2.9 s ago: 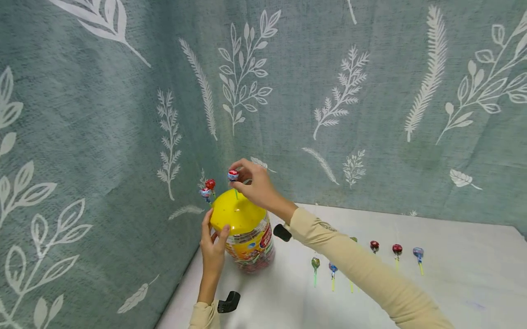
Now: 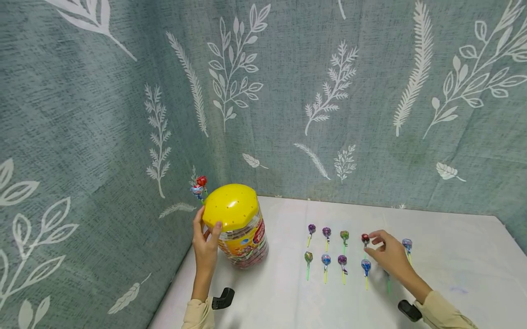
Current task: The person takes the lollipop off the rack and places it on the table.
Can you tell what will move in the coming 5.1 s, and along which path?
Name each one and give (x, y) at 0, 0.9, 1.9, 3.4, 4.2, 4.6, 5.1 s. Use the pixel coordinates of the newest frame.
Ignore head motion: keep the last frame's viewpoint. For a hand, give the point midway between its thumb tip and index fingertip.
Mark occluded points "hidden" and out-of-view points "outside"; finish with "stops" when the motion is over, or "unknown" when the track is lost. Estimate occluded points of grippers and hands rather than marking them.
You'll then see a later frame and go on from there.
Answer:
red wrapped lollipop: (202, 183) (202, 183) (201, 183) (333, 217) (403, 266) (399, 270) (399, 270)
right hand: (358, 242) (265, 192) (191, 182) (320, 216) (390, 263) (384, 255) (311, 214)

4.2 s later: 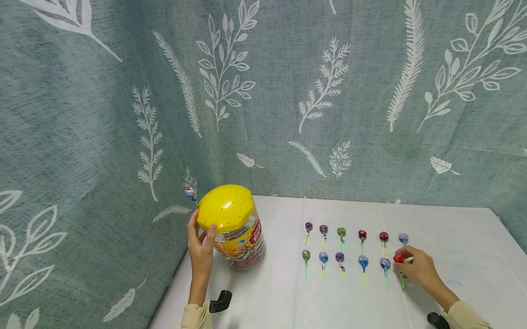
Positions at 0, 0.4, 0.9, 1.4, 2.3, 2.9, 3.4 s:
blue and white wrapped lollipop: (191, 193) (191, 193) (191, 193) (191, 193) (191, 191) (251, 178) (346, 209)
right hand: (387, 259) (381, 251) (307, 213) (236, 190) (180, 191) (237, 178) (332, 208)

